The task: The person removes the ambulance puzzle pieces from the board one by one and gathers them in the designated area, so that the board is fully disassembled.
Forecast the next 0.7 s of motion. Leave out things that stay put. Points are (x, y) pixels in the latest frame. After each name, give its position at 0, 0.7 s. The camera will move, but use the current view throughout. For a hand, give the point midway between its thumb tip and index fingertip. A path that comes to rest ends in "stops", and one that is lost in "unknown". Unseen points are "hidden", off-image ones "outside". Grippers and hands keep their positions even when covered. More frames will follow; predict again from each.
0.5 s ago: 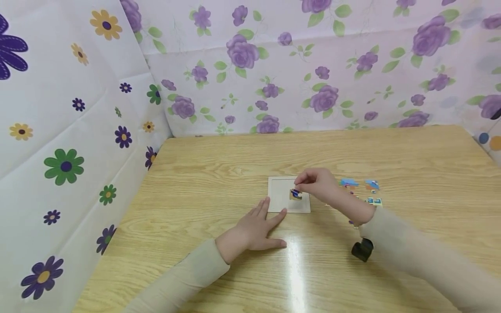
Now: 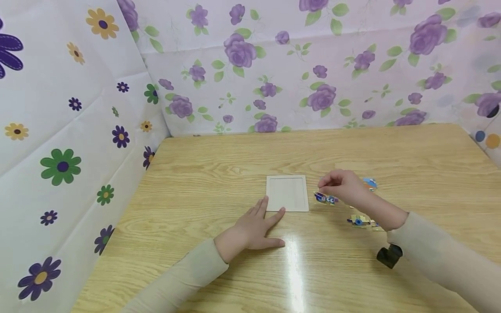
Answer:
blue and yellow puzzle piece: (320, 198) (333, 218)
right hand: (315, 189) (327, 206)

